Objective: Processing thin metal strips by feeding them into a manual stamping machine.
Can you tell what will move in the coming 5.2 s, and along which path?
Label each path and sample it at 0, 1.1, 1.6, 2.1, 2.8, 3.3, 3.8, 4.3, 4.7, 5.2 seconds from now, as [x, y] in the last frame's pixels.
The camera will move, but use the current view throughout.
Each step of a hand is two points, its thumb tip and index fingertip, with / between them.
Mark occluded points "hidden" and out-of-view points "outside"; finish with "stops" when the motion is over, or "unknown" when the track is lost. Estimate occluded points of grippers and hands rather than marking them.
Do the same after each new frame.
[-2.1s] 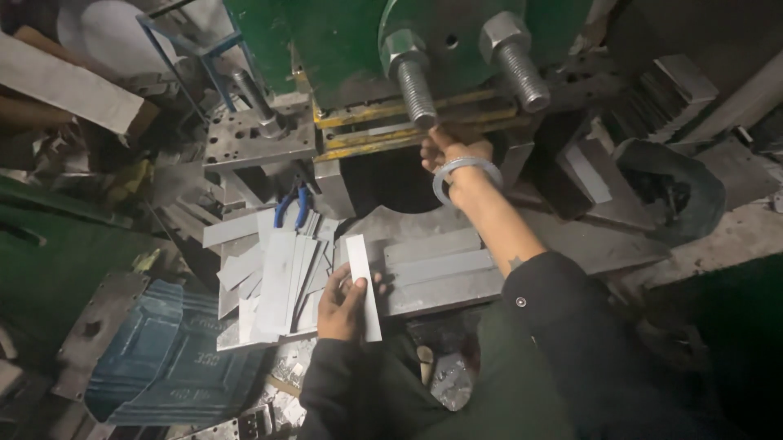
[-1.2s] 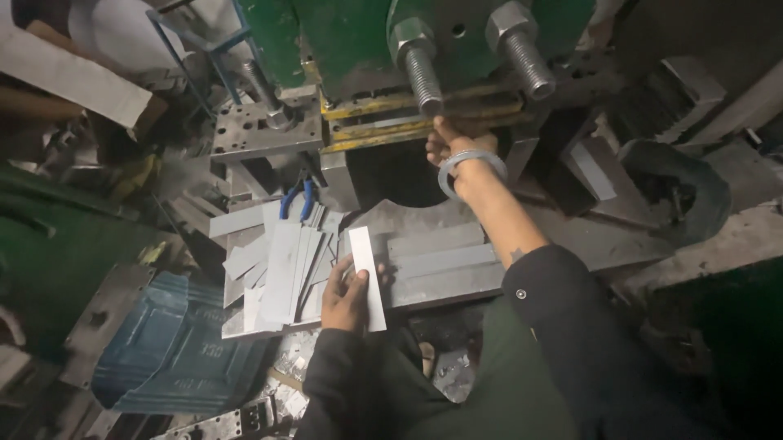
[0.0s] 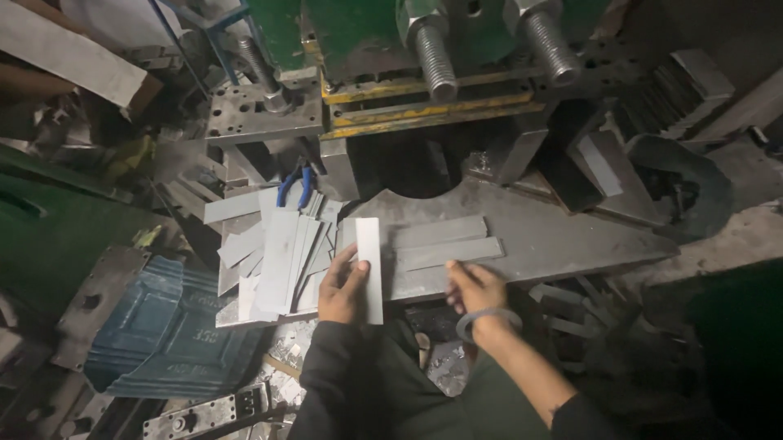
bunch of thin metal strips: [368, 271] [351, 244] [349, 236] [352, 237] [351, 256] stops
thin grey metal strip: hidden [415, 106] [417, 108] [430, 168] [450, 255] [439, 253] stops
left hand: [365, 263]/[356, 247] [348, 254]/[356, 243] [350, 254]/[356, 241] [353, 253]/[359, 242] [387, 260]/[380, 251] [388, 265]/[385, 257] [384, 266]/[379, 254] [389, 273]/[380, 258] [392, 286]/[381, 247] [398, 280]/[381, 250]
right hand: [447, 265]/[451, 277] [470, 123]/[451, 115] [464, 124]/[450, 116] [454, 106]/[453, 110] [468, 256]/[471, 273] [492, 260]/[491, 241] [500, 265]/[496, 235] [506, 269]/[494, 240] [490, 261]/[494, 236] [491, 261]/[491, 238]

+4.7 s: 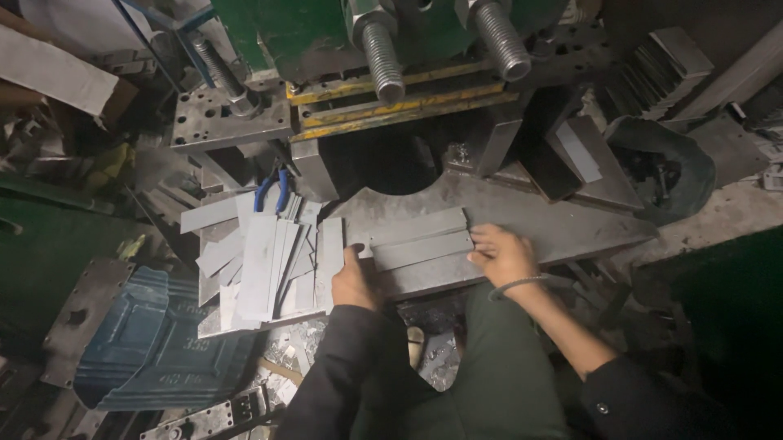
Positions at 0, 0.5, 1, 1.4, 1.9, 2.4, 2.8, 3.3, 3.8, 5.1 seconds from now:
bunch of thin metal strips: [330, 259] [330, 259] [330, 259] [332, 250] [334, 254] [360, 288] [355, 325] [344, 343] [351, 343] [330, 270]
left hand: [374, 287]/[361, 248] [380, 280]/[361, 251] [381, 277]/[360, 250] [332, 272]/[316, 258] [336, 266]/[329, 267] [372, 309]/[345, 301] [364, 321]/[367, 322] [346, 339]/[351, 328] [360, 341]/[363, 339] [345, 264]/[338, 258]
right hand: [471, 256]/[474, 231] [471, 256]/[471, 233] [475, 253]/[479, 224] [477, 259]/[488, 225] [479, 262]/[499, 229] [397, 354]/[392, 341] [375, 387]/[373, 360] [410, 385]/[405, 372] [414, 377]/[410, 372] [410, 104]/[422, 96]

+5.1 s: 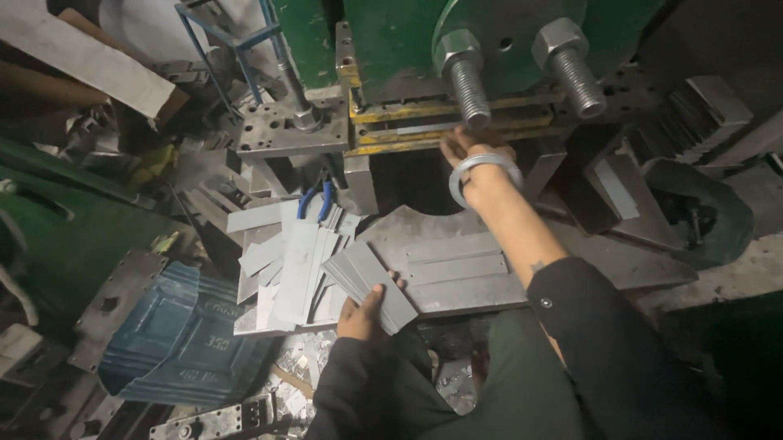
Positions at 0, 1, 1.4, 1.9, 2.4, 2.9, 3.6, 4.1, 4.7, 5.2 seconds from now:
thin grey metal strip: [440, 127] [448, 126] [457, 138] [470, 156] [461, 273] [458, 273] [458, 273] [458, 273] [458, 273] hidden
thin grey metal strip: hidden hidden hidden hidden hidden [435, 215] [430, 132] [439, 128] [451, 142] [460, 271]
left hand: [384, 282]/[373, 274] [373, 294]/[371, 285] [374, 293]/[371, 282] [365, 290]/[355, 284] [385, 290]/[361, 288] [387, 279]/[366, 286] [392, 280]/[371, 283] [385, 279]/[365, 284] [384, 277]/[370, 281] [381, 281]/[358, 284]
right hand: [462, 134]/[473, 127] [463, 133]/[469, 134] [468, 146]/[477, 137] [464, 158]/[470, 158] [460, 279]/[464, 290] [433, 222]/[442, 216] [479, 149]/[460, 138] [493, 148]/[470, 138] [470, 145]/[471, 147] [460, 275]/[465, 284]

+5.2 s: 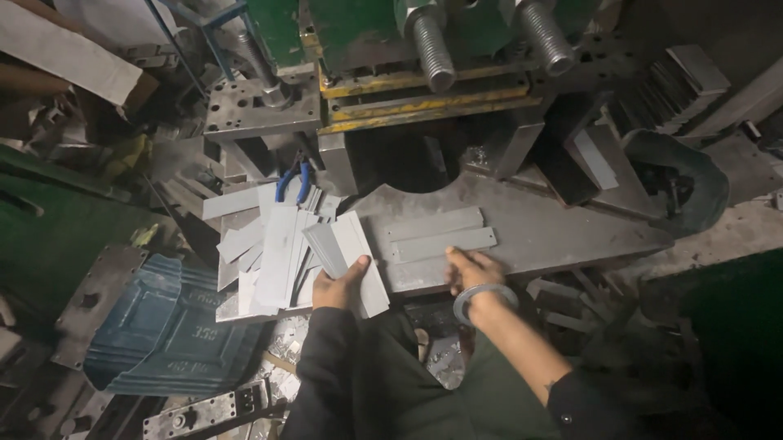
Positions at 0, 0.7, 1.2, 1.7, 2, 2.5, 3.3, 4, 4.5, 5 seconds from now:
bunch of thin metal strips: [349, 263] [347, 271] [347, 269] [346, 270] [348, 269] [349, 268] [350, 270] [364, 270] [378, 259] [390, 266]
thin grey metal strip: hidden [426, 173] [420, 102] [421, 103] [422, 102] [436, 162] [455, 247] [448, 247] [442, 250] [442, 250]
left hand: [368, 258]/[346, 262] [358, 258]/[357, 253] [360, 258]/[358, 252] [362, 255]/[357, 253] [360, 256]/[358, 253] [358, 253]/[358, 251] [360, 257]/[358, 256] [379, 257]/[370, 256] [380, 262]/[375, 262] [390, 261]/[390, 261]
right hand: [447, 249]/[453, 258] [418, 187]/[428, 185] [442, 108]/[434, 99] [434, 98]/[440, 123] [437, 99]/[445, 126] [451, 117]/[446, 122] [450, 258]/[455, 264] [489, 259]/[496, 234] [495, 269]/[491, 232] [556, 260]/[547, 242]

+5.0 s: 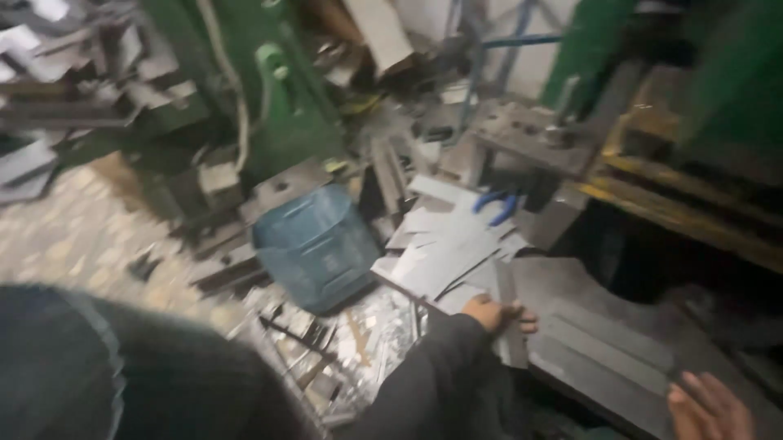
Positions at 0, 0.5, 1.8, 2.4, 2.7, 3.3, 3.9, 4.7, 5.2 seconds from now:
bunch of thin metal strips: [507, 312] [497, 303] [495, 303] [491, 303] [495, 304] [498, 302] [485, 299] [485, 304] [475, 293]
thin grey metal strip: hidden hidden [627, 176] [634, 171] [633, 176] [646, 187] [665, 203] [609, 328] [609, 328]
thin grey metal strip: hidden hidden hidden hidden hidden hidden hidden [556, 322] [660, 186]
left hand: [510, 307]/[506, 307] [497, 305]/[495, 294] [509, 298]/[505, 293] [505, 297]/[500, 291] [512, 298]/[504, 288] [507, 306]/[500, 288] [505, 294]/[490, 281] [517, 316]/[495, 311] [493, 283]/[491, 280]
right hand: [690, 404]/[688, 379] [573, 332]/[570, 321] [675, 218]/[663, 198] [657, 205]/[669, 200] [670, 209]/[673, 204] [674, 188]/[666, 193] [662, 221]/[655, 217] [528, 319]/[527, 319] [654, 198]/[661, 203]

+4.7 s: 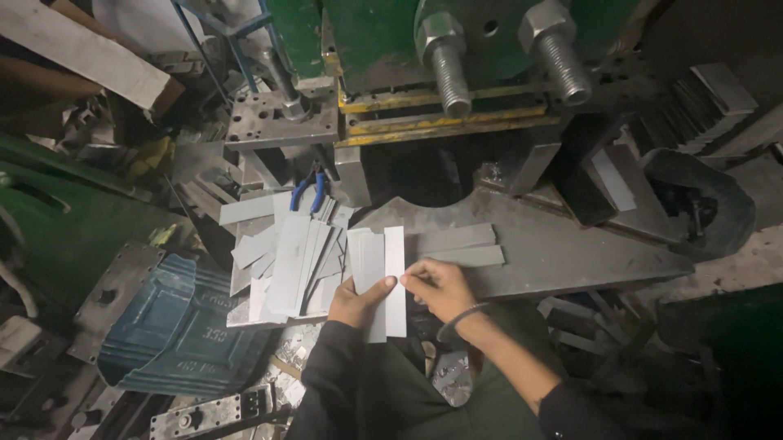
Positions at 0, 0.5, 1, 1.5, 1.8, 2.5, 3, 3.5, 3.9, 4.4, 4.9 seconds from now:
thin grey metal strip: [395, 281] [433, 123] [432, 112] [430, 118] [438, 162] [455, 260] stops
thin grey metal strip: hidden hidden hidden hidden hidden hidden [394, 268] [432, 119] [426, 116] [434, 117] hidden
left hand: [397, 279]/[383, 282] [367, 259]/[370, 256] [368, 260]/[372, 256] [367, 266]/[371, 254] [370, 267]/[372, 252] [375, 271]/[367, 266] [384, 271]/[374, 272] [373, 264]/[372, 266] stops
right hand: [405, 277]/[406, 277] [456, 128]/[467, 129] [464, 121]/[471, 127] [458, 127]/[466, 125] [465, 131]/[470, 124] [459, 266]/[465, 270] [406, 266]/[405, 259] [468, 128]/[465, 127] [452, 118]/[455, 126] [455, 118]/[467, 132] [463, 137]/[459, 143]

